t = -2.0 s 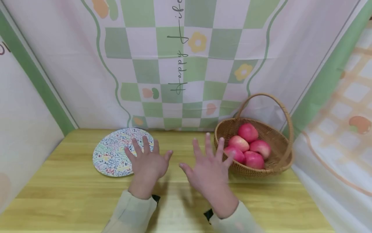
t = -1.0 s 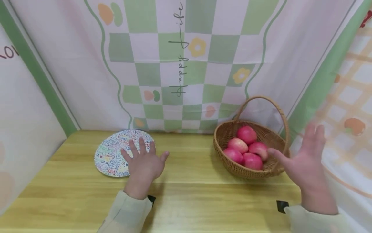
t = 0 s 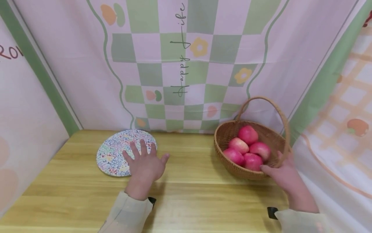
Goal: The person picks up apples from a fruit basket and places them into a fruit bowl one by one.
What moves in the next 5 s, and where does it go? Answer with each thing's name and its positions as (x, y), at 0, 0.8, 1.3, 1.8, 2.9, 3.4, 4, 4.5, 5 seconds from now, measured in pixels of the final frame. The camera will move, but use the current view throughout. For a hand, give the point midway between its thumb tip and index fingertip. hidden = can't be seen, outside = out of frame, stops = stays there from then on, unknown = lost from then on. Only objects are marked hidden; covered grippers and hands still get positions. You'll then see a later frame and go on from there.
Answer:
wicker basket with handle: (252, 148) (231, 147) (220, 147) (214, 150) (211, 152) stops
red apple: (233, 157) (214, 159) (204, 162) (198, 166) (199, 168) (198, 168) stops
red-yellow apple: (238, 146) (220, 145) (210, 146) (204, 149) (200, 154) stops
red apple: (248, 135) (229, 131) (217, 131) (211, 134) (206, 137) stops
red apple: (252, 162) (234, 160) (224, 161) (219, 164) (216, 167) stops
left hand: (168, 148) (169, 149) (170, 149) (180, 148) (213, 169) (211, 165) (209, 170) stops
right hand: (281, 156) (256, 155) (245, 156) (238, 160) (234, 161) stops

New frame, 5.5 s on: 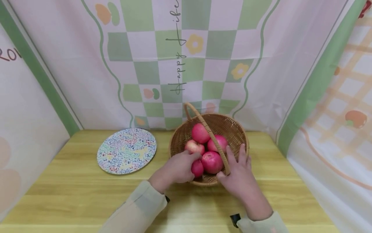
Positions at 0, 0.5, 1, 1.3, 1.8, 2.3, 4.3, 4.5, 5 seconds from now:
red apple: (195, 167) (196, 167) (201, 159) (209, 166) (175, 144) (133, 134) (119, 135) stops
left hand: (204, 166) (209, 169) (214, 161) (219, 166) (183, 145) (142, 132) unknown

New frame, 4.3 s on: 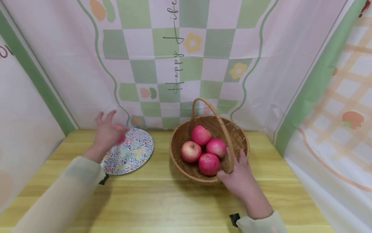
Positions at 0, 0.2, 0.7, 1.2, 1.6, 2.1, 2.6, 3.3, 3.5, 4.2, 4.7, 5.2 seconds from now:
red-yellow apple: (191, 151) (191, 151) (191, 151) (189, 155) (189, 158) (190, 160) (190, 161) (190, 162) (191, 162) (191, 158) (189, 156) (184, 149)

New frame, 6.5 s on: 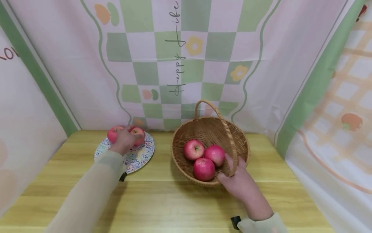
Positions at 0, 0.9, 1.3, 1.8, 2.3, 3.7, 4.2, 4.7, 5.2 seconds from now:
left hand: (146, 130) (153, 130) (155, 131) (167, 124) (189, 146) (205, 157) (204, 158) (205, 160) (206, 155)

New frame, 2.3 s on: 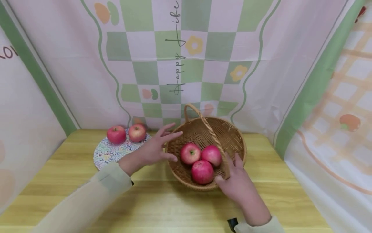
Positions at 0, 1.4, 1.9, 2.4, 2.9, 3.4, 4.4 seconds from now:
red apple: (190, 154) (191, 155) (191, 156) (191, 157) (192, 155) (192, 155) (146, 164)
left hand: (187, 145) (203, 156) (203, 158) (203, 159) (204, 155) (207, 153) (159, 159)

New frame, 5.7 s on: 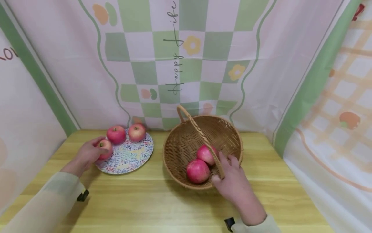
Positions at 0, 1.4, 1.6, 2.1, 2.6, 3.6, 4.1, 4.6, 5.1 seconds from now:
red apple: (198, 172) (198, 172) (198, 172) (198, 172) (199, 170) (192, 167) (191, 167) (191, 166) (192, 164)
left hand: (114, 144) (136, 141) (159, 151) (201, 170) (215, 174) (204, 166) (202, 167) (202, 168) (203, 163)

